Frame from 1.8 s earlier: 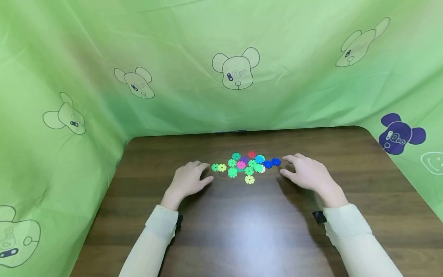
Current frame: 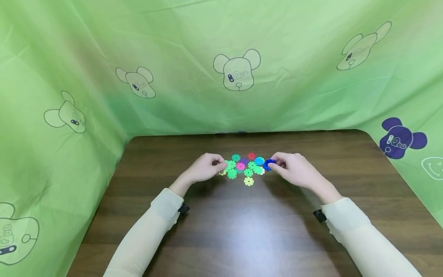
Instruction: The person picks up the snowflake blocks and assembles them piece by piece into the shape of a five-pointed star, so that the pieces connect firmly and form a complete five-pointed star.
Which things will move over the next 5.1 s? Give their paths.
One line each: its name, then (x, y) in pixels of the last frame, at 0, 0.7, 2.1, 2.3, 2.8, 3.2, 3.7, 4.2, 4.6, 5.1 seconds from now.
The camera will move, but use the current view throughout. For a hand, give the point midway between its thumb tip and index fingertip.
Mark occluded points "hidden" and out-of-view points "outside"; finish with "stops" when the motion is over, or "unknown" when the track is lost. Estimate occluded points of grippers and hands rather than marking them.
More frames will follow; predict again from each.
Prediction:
green snowflake block: (228, 165) (243, 171) (236, 169) (236, 170) (236, 169) (238, 168) (243, 170) (245, 171) (245, 173) (239, 176)
dark blue snowflake block: (271, 162) (250, 171) (243, 170) (243, 170) (243, 168) (244, 165) (249, 168) (251, 168) (251, 170) (246, 176)
dark blue snowflake block: (267, 167) hidden (266, 167) (267, 167) (271, 168) (268, 168) (253, 175) (251, 174) (249, 175) (243, 182)
left hand: (237, 167) (252, 174) (247, 172) (246, 172) (247, 170) (249, 169) (253, 172) (255, 173) (256, 175) (249, 179)
right hand: (280, 167) (265, 177) (279, 164) (277, 167) (281, 170) (277, 173) (265, 179) (263, 179) (262, 179) (276, 175)

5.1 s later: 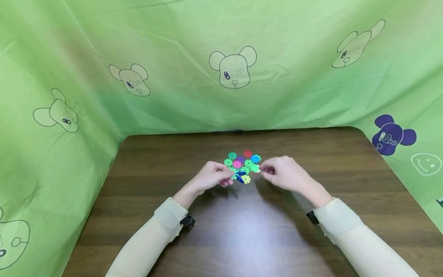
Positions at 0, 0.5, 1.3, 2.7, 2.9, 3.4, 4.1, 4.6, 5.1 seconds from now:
green snowflake block: (235, 174) (240, 203) (237, 203) stops
dark blue snowflake block: (242, 174) (247, 207) (245, 206) stops
dark blue snowflake block: (239, 179) (243, 213) (238, 212) stops
yellow snowflake block: hidden (219, 169) (219, 169) (221, 170) (221, 168) (235, 168) (239, 170) stops
left hand: (246, 177) (249, 205) (245, 201) (229, 170) (231, 168) (244, 168) (249, 172) stops
right hand: (272, 172) (267, 169) (266, 167) (268, 169) (268, 170) (265, 173) (259, 174) stops

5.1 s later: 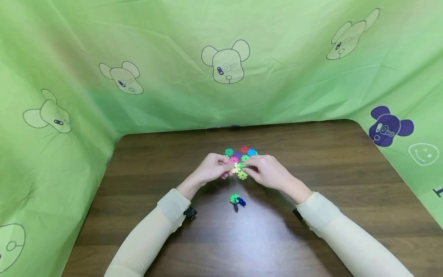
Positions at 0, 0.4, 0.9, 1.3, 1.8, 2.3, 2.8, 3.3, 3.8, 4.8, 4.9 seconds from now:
yellow snowflake block: (236, 168) (232, 163) (233, 162) (234, 163) (236, 164) (239, 165) (240, 168) (237, 177) (244, 190) (240, 188) (240, 188)
green snowflake block: (242, 165) (239, 160) (240, 160) (240, 161) (242, 161) (244, 163) (245, 165) (244, 176) (252, 190) (248, 187) (248, 187)
yellow snowflake block: (242, 175) (242, 175) (243, 174) (246, 168) (244, 166) (245, 167) (245, 169) (242, 181) (250, 196) (246, 192) (246, 192)
left hand: (246, 167) (241, 163) (242, 162) (243, 163) (246, 165) (249, 167) (251, 169) (247, 177) (252, 190) (235, 168) (230, 165)
right hand: (255, 171) (259, 176) (255, 176) (257, 173) (257, 171) (257, 171) (257, 174) (279, 174) (276, 170) (267, 162) (267, 162)

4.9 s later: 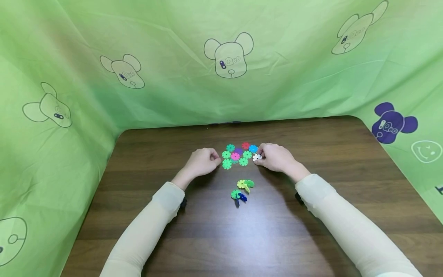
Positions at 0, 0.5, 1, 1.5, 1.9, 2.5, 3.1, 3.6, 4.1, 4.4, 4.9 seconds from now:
white snowflake block: (257, 158) (257, 158) (255, 158) (251, 159) (245, 161) (242, 163) (242, 164) (240, 161) (239, 162) (238, 160) (239, 157)
brown snowflake block: hidden (214, 160) (215, 161) (232, 159) (237, 162) (238, 163) (237, 164) (233, 162) (233, 162) (232, 161) (233, 159)
left hand: (232, 161) (229, 162) (229, 163) (242, 163) (246, 164) (247, 166) (247, 165) (243, 163) (242, 163) (241, 162) (244, 157)
right hand: (269, 158) (267, 159) (265, 161) (262, 164) (258, 166) (256, 168) (255, 167) (266, 149) (265, 149) (267, 151) (265, 160)

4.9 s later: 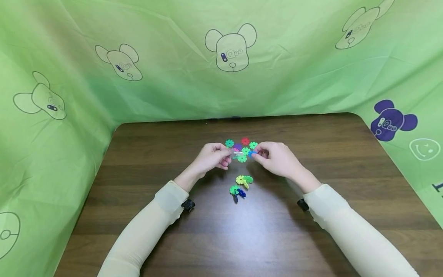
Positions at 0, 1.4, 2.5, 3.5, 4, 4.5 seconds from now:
white snowflake block: (239, 153) (242, 155) (229, 177) (223, 179) stops
brown snowflake block: (233, 155) (237, 158) (222, 177) (215, 179) stops
light blue snowflake block: (252, 153) (241, 159) (226, 181) (218, 184) stops
left hand: (244, 154) (249, 159) (232, 177) (232, 160) (238, 159) (239, 157)
right hand: (265, 156) (255, 162) (266, 146) (264, 146) (264, 149) (265, 152)

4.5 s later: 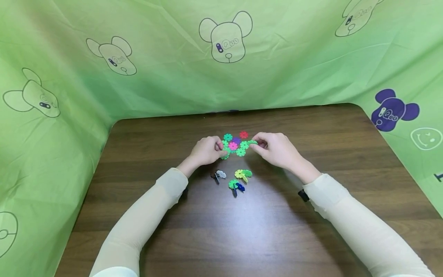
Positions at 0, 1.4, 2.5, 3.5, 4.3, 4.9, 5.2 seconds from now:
green snowflake block: (252, 142) (243, 149) (235, 143) (236, 141) (240, 142) stops
green snowflake block: (226, 150) (238, 149) (228, 145) (230, 145) (234, 146) stops
left hand: (237, 151) (247, 152) (238, 145) (240, 146) (244, 148) stops
right hand: (263, 146) (257, 152) (257, 143) (259, 147) (255, 151) stops

